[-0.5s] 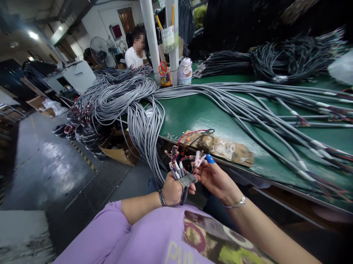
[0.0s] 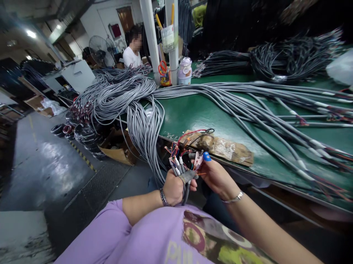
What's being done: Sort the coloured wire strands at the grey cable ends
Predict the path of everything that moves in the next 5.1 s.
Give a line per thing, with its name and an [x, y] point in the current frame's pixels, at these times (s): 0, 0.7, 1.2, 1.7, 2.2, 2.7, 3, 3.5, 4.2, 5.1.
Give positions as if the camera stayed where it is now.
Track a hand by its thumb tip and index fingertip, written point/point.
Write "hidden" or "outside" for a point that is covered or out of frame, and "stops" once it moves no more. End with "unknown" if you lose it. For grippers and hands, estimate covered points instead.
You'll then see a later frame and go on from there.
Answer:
bundle of grey cables with coloured wire ends: [179, 170] [180, 171] [179, 175] [178, 176] [177, 177] [182, 180] [181, 170] stops
left hand: [195, 170]/[194, 176] [196, 171]/[194, 176] [194, 178]/[192, 186] [193, 178]/[191, 183] [193, 178]/[190, 184] [197, 186]/[194, 190] [197, 174]/[195, 178] stops
right hand: [204, 154]/[195, 158] [208, 157]/[194, 164] [191, 174]/[193, 178] [194, 171]/[198, 175] [192, 176]/[192, 179] [196, 167]/[199, 172] [203, 156]/[199, 166] [207, 150]/[194, 160] [205, 150]/[195, 158] unknown

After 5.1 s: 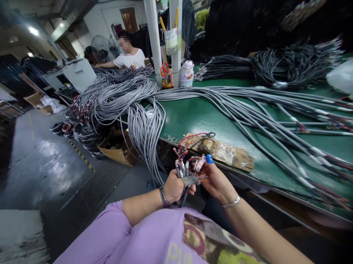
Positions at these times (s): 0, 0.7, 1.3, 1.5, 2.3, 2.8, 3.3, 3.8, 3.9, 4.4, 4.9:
bundle of grey cables with coloured wire ends: [183, 172] [185, 181] [179, 175] [181, 172] [181, 173] [179, 176] [175, 174] [179, 173] [180, 174] [179, 176] [183, 180]
left hand: [199, 177]/[196, 181] [202, 191]/[196, 194] [196, 179]/[192, 182] [199, 175]/[196, 179] [198, 176]/[195, 181] [195, 178]/[192, 183] [194, 180]/[193, 176] [197, 177]/[197, 174] [199, 178]/[199, 175] [196, 180]/[196, 178] [197, 187]/[197, 184]

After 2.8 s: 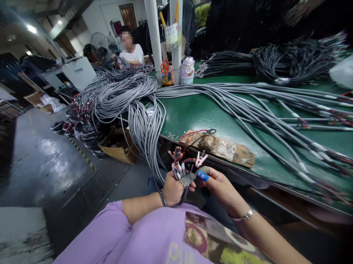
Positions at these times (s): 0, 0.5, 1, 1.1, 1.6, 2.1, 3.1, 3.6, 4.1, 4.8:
bundle of grey cables with coloured wire ends: [180, 172] [177, 170] [180, 169] [181, 170] [180, 172] [185, 176] [183, 180] [181, 177] [189, 185] [183, 178]
left hand: [196, 174]/[194, 178] [195, 176]/[194, 171] [199, 173]/[198, 170] [200, 174]/[200, 171] [197, 176]/[197, 174] [198, 183]/[198, 180] [199, 188]/[200, 190] [198, 186]/[193, 191] [200, 196]/[194, 192] [199, 186]/[192, 192]
right hand: [198, 173]/[201, 179] [207, 157]/[199, 164] [206, 152]/[196, 160] [206, 151]/[196, 160] [212, 155]/[200, 162] [207, 183]/[204, 180] [195, 181]/[196, 182] [199, 183]/[197, 180] [195, 184]/[195, 185] [194, 178]/[195, 182]

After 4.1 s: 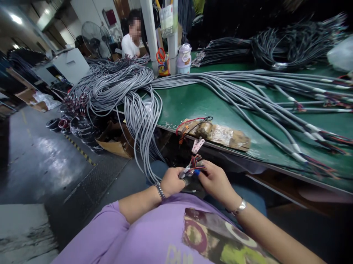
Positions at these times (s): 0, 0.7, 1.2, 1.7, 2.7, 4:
bundle of grey cables with coloured wire ends: [186, 172] [180, 165] [173, 159] [179, 163] [180, 163] [180, 160]
left hand: [197, 182]/[192, 179] [196, 172]/[189, 178] [189, 162]/[186, 168] [193, 168]/[187, 174] [195, 168]/[187, 178] [195, 166]/[185, 176]
right hand: [192, 170]/[192, 172] [191, 165]/[192, 169] [194, 164]/[198, 172] [188, 163]/[190, 167] [199, 157]/[199, 161] [192, 164]/[194, 169]

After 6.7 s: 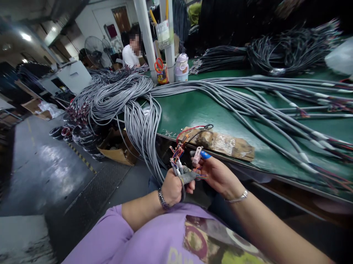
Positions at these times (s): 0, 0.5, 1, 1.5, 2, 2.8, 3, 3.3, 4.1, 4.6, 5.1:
bundle of grey cables with coloured wire ends: [179, 169] [179, 167] [180, 169] [186, 174] [180, 166] [179, 169] [182, 173] [174, 170] [178, 170] [173, 169] [174, 167]
left hand: [197, 172]/[192, 178] [196, 165]/[193, 176] [196, 169]/[193, 179] [205, 180]/[199, 190] [198, 165]/[196, 174] [196, 170]/[195, 180] [200, 175]/[197, 183] [191, 171]/[190, 179] [194, 174]/[191, 182] [189, 170]/[187, 177] [191, 168]/[188, 174]
right hand: [201, 150]/[197, 155] [206, 149]/[197, 157] [210, 150]/[196, 159] [195, 175]/[197, 180] [204, 148]/[197, 158] [202, 172]/[200, 174] [196, 170]/[199, 176] [191, 166]/[196, 175] [189, 169]/[192, 174] [189, 167]/[193, 174] [205, 154]/[197, 162]

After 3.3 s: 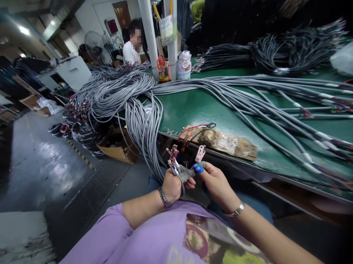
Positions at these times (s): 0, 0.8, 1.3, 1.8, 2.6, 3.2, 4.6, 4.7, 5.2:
bundle of grey cables with coloured wire ends: [176, 168] [179, 168] [174, 168] [176, 165] [183, 163] [184, 161] [180, 168] [181, 168] [178, 163]
left hand: [193, 170]/[191, 177] [195, 172]/[193, 180] [191, 169]/[188, 175] [193, 166]/[189, 172] [202, 166]/[198, 172] [202, 167]/[197, 170] [198, 169]/[195, 177] [197, 169]/[195, 177] [195, 160]/[193, 168]
right hand: [193, 165]/[198, 174] [191, 168]/[193, 173] [191, 166]/[194, 173] [207, 153]/[199, 160] unknown

